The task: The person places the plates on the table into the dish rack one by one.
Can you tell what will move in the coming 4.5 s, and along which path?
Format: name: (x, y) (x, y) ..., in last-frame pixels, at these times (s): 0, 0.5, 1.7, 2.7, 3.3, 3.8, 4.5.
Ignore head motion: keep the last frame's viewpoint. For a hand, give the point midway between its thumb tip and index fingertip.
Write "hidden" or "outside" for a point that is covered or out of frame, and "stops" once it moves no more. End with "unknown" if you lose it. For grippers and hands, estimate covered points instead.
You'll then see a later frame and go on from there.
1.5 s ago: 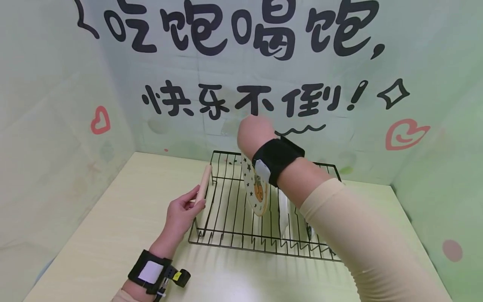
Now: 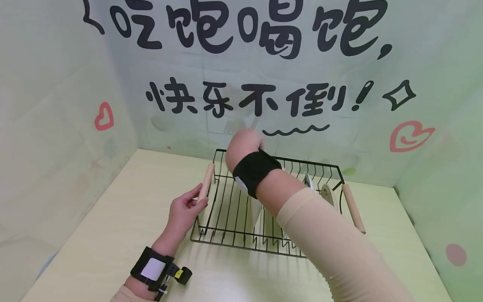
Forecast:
white plate with cartoon cat and stars: (254, 200) (251, 201) (233, 204) hidden (237, 192) stops
right hand: (241, 155) (242, 159) (220, 169) unknown

